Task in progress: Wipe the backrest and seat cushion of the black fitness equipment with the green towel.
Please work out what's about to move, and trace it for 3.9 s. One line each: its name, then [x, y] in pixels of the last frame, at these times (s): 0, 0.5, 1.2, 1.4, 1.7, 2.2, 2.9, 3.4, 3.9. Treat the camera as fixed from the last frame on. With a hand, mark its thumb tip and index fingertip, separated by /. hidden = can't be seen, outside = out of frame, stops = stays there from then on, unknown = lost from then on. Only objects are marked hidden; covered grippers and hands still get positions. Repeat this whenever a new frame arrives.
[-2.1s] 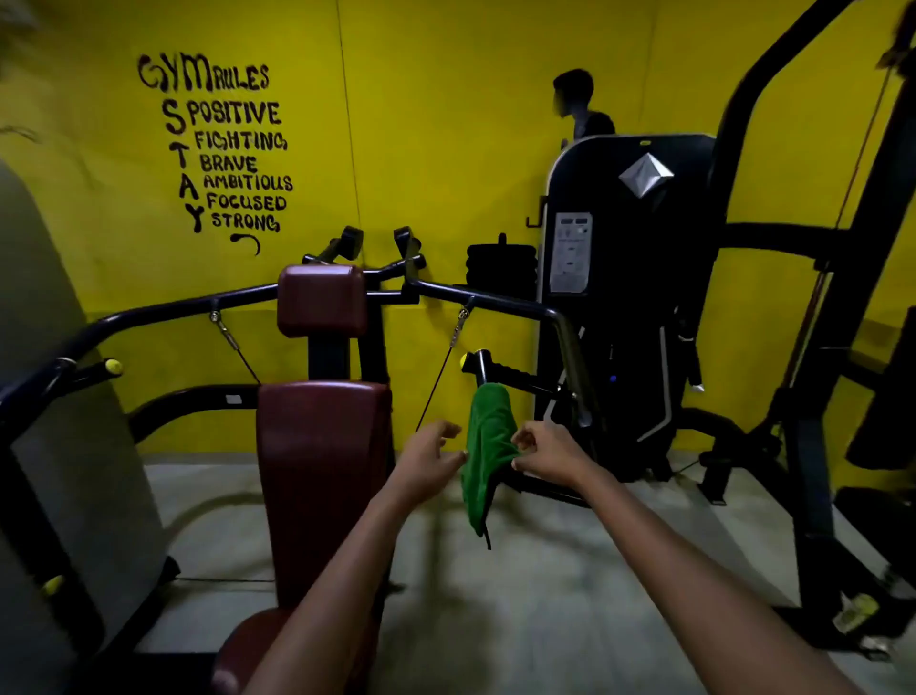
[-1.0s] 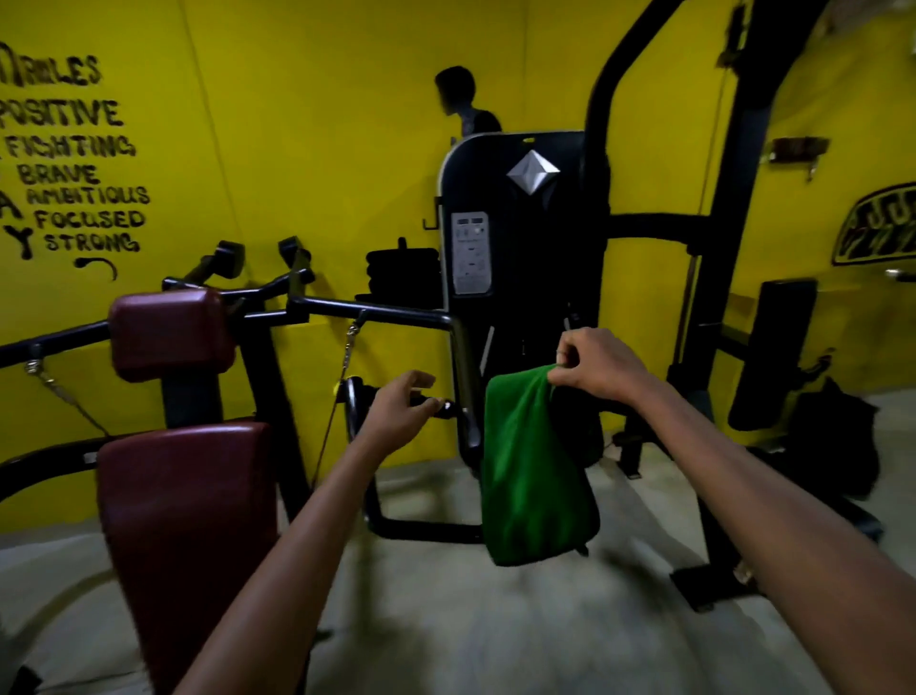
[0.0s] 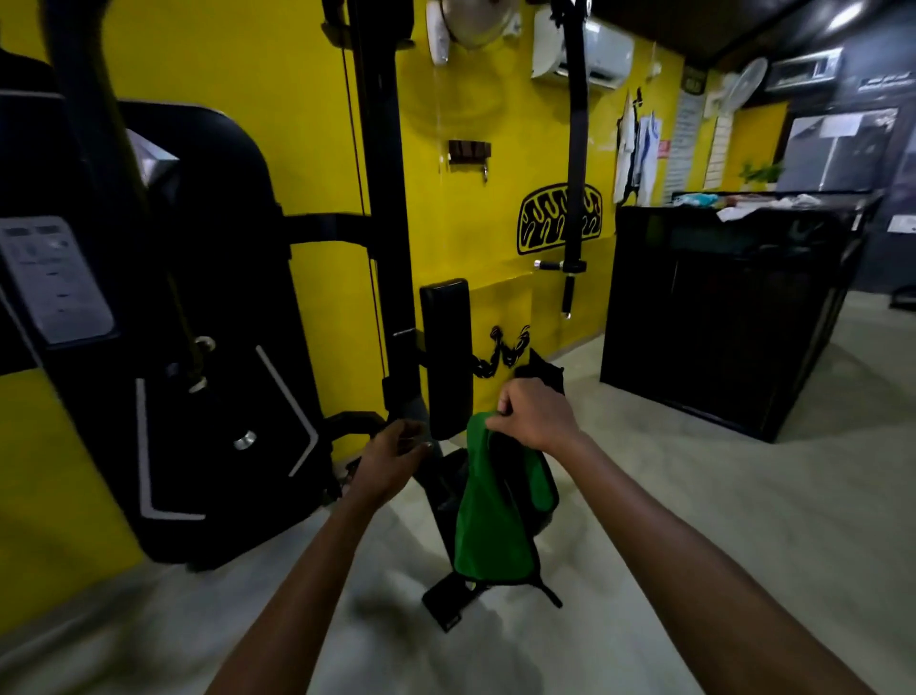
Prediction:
green and black towel: [499, 509] [516, 413] [528, 364] [520, 367] [516, 338] [541, 328] [514, 322] [519, 326] [534, 334]
left hand: [431, 439]/[426, 423] [487, 376]/[483, 364] [513, 341]/[509, 335] [508, 323]/[505, 322] [495, 314]/[493, 309] [510, 287]/[502, 285] [465, 273]/[469, 268] [466, 270]/[466, 283] [500, 281]/[504, 276]
right hand: [487, 414]/[504, 412] [513, 361]/[523, 360] [520, 331]/[522, 327] [521, 339]/[510, 323] [519, 310]/[514, 307] [515, 286]/[519, 279] [516, 295]/[528, 298] [524, 286]/[531, 286] [502, 267]/[499, 257]

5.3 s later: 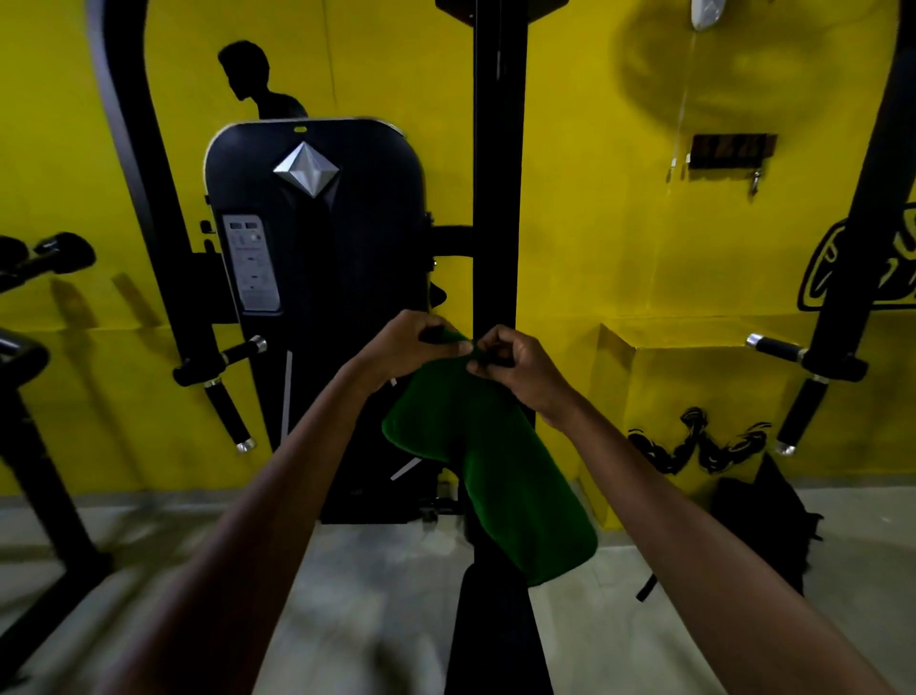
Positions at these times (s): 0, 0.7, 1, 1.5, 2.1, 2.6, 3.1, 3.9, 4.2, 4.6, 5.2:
green and black towel: [491, 447] [427, 381] [417, 390] [487, 395] [504, 399] [478, 372] [489, 360] [520, 341] [504, 342] stops
left hand: [471, 353]/[460, 344] [434, 245]/[426, 236] [399, 260]/[384, 254] [367, 344]/[340, 343] [491, 330]/[483, 324] [428, 310]/[432, 294] [491, 328]/[485, 346] [472, 360]/[462, 342] [479, 367]/[460, 330] [480, 367]/[456, 331] [484, 355]/[481, 326]
right hand: [466, 369]/[477, 362] [464, 536]/[480, 488] [517, 483]/[521, 478] [619, 354]/[631, 361] [503, 333]/[492, 339] [530, 382]/[527, 367] [476, 376]/[485, 341] [512, 355]/[511, 316] [505, 349]/[486, 325] [506, 342]/[487, 323] [511, 356]/[486, 336]

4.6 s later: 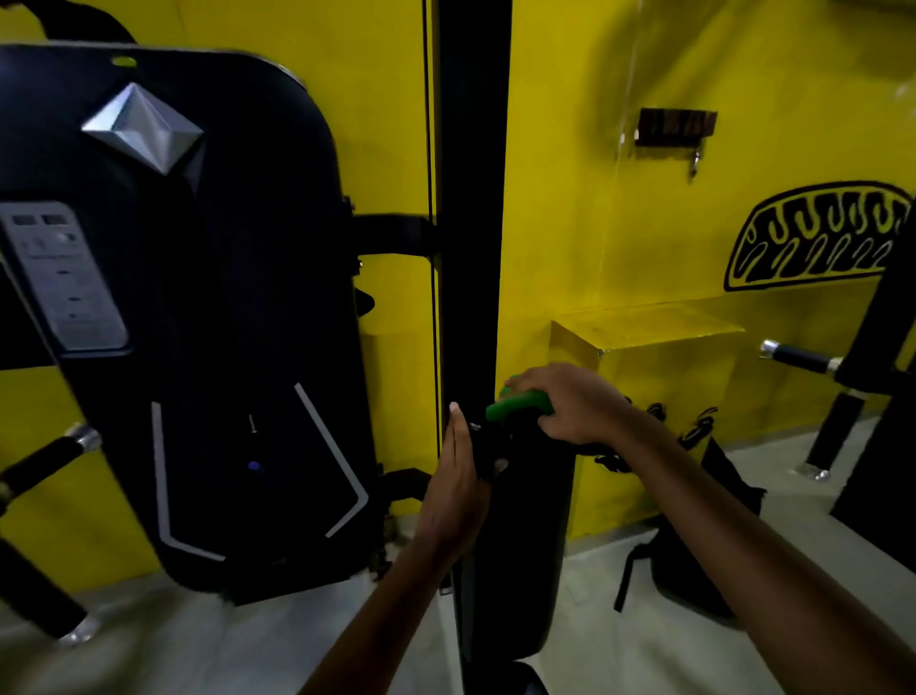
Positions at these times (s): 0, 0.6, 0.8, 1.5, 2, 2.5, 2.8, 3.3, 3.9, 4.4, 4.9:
green and black towel: [530, 411] [539, 420] [559, 397] [591, 446] [581, 447] [551, 475] [534, 488] [532, 474] [543, 492] [542, 532] [521, 504]
left hand: [504, 458]/[454, 400] [510, 439]/[494, 388] [511, 427]/[501, 391] [532, 418]/[530, 394] [515, 416]/[523, 398] [510, 411]/[528, 396] [511, 411]/[532, 398] [519, 413]/[538, 391] [535, 432]/[566, 398] [530, 433]/[567, 398] [530, 458]/[580, 429]
right hand: [541, 414]/[501, 380] [556, 439]/[506, 404] [566, 409]/[536, 368] [571, 466]/[592, 399] [560, 477]/[527, 454] [521, 511]/[485, 490] [498, 509]/[467, 477] [520, 475]/[564, 438] [519, 505]/[576, 471] [514, 523]/[570, 525] [494, 507]/[549, 489]

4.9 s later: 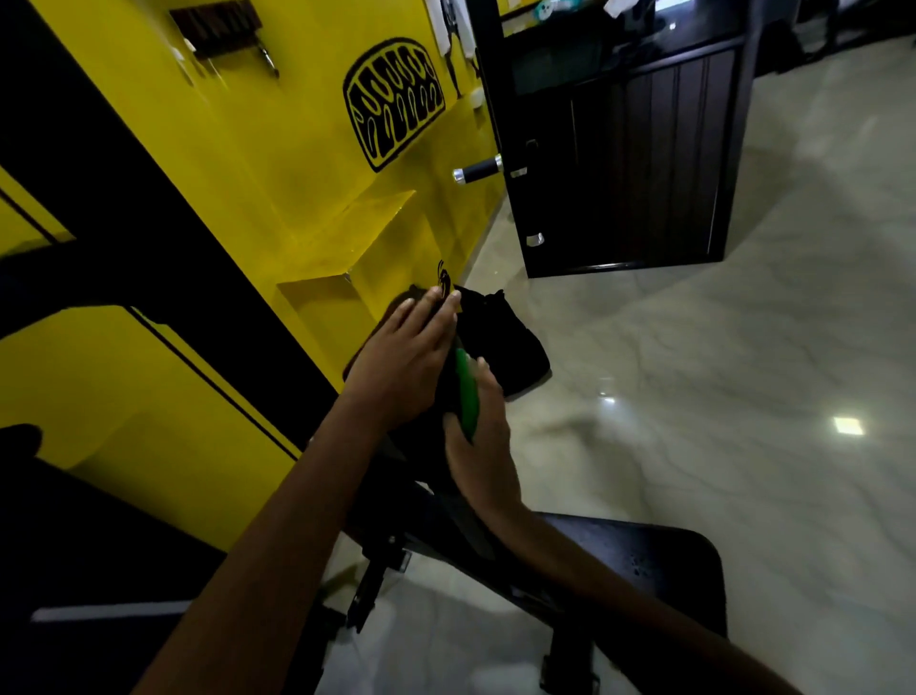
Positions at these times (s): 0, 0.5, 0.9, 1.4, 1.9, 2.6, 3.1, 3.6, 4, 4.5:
green and black towel: [464, 394] [494, 432] [507, 427] [489, 430] [509, 443] [515, 459] [510, 495] [523, 491] [528, 502] [526, 488]
left hand: [444, 350]/[451, 295] [460, 367]/[470, 316] [462, 371]/[465, 332] [473, 381]/[472, 347] [479, 389]/[478, 351] [494, 406]/[496, 366] [500, 429]/[508, 387] [506, 441]/[516, 399] [510, 438]/[518, 398] [519, 449]/[523, 413]
right hand: [450, 419]/[469, 363] [477, 429]/[503, 403] [495, 430]/[519, 404] [479, 435]/[511, 401] [498, 451]/[525, 426] [502, 469]/[526, 449] [494, 504]/[515, 481] [511, 493]/[520, 481] [514, 499]/[517, 492] [513, 493]/[526, 478]

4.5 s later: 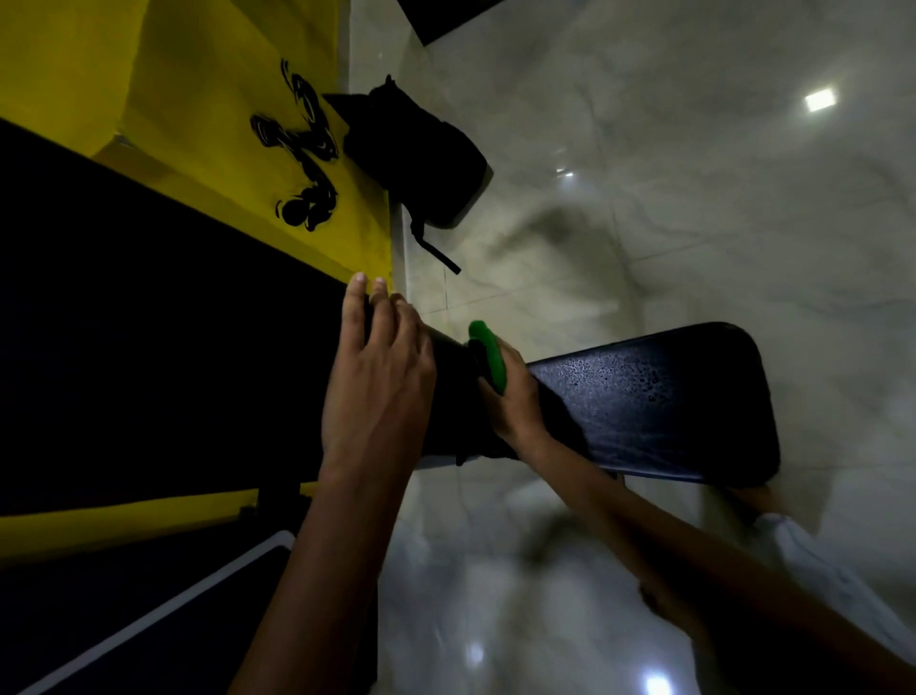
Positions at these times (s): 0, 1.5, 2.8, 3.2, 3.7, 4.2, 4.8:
green and black towel: [487, 361] [389, 267] [202, 175] [149, 132] [322, 226] [331, 237] [448, 302]
left hand: [433, 354]/[423, 279] [151, 239]/[61, 147] [154, 252]/outside [180, 283]/outside [280, 314]/[116, 263] [372, 344]/[275, 318] [411, 373]/[329, 346]
right hand: [469, 379]/[483, 346] [374, 286]/[347, 250] [196, 195]/[114, 175] [146, 161]/[48, 133] [297, 236]/[234, 212] [340, 259]/[291, 247] [431, 311]/[392, 298]

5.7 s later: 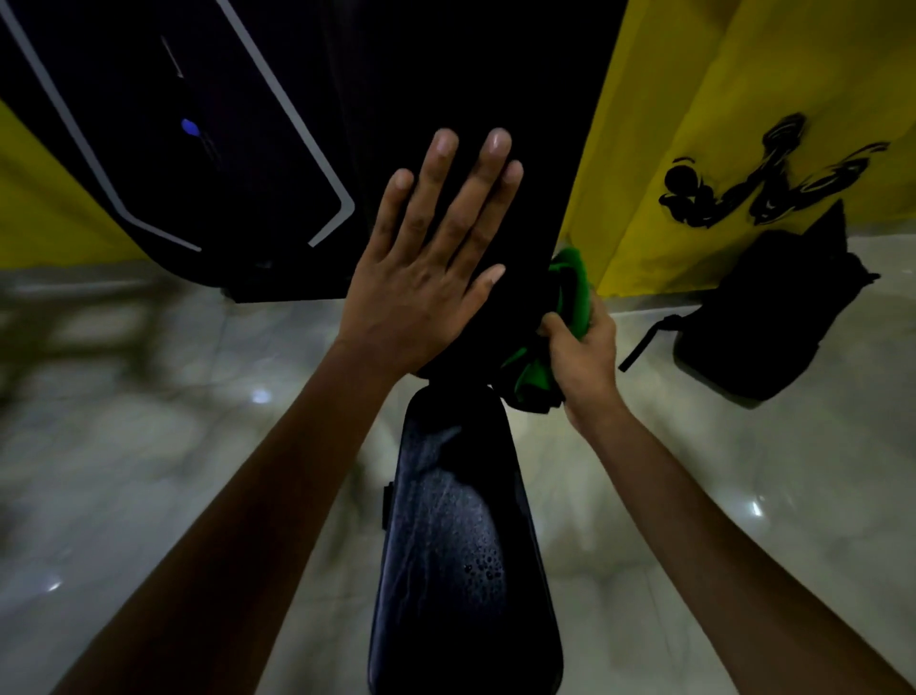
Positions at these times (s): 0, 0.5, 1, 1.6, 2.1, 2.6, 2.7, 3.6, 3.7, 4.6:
green and black towel: [551, 324] [514, 392] [608, 222] outside outside outside outside outside outside outside
left hand: [504, 256]/[505, 162] [475, 291]/[492, 216] [483, 128]/outside outside unknown
right hand: [541, 325]/[550, 289] [514, 375]/[518, 351] [603, 207]/[628, 132] outside outside outside outside outside outside outside

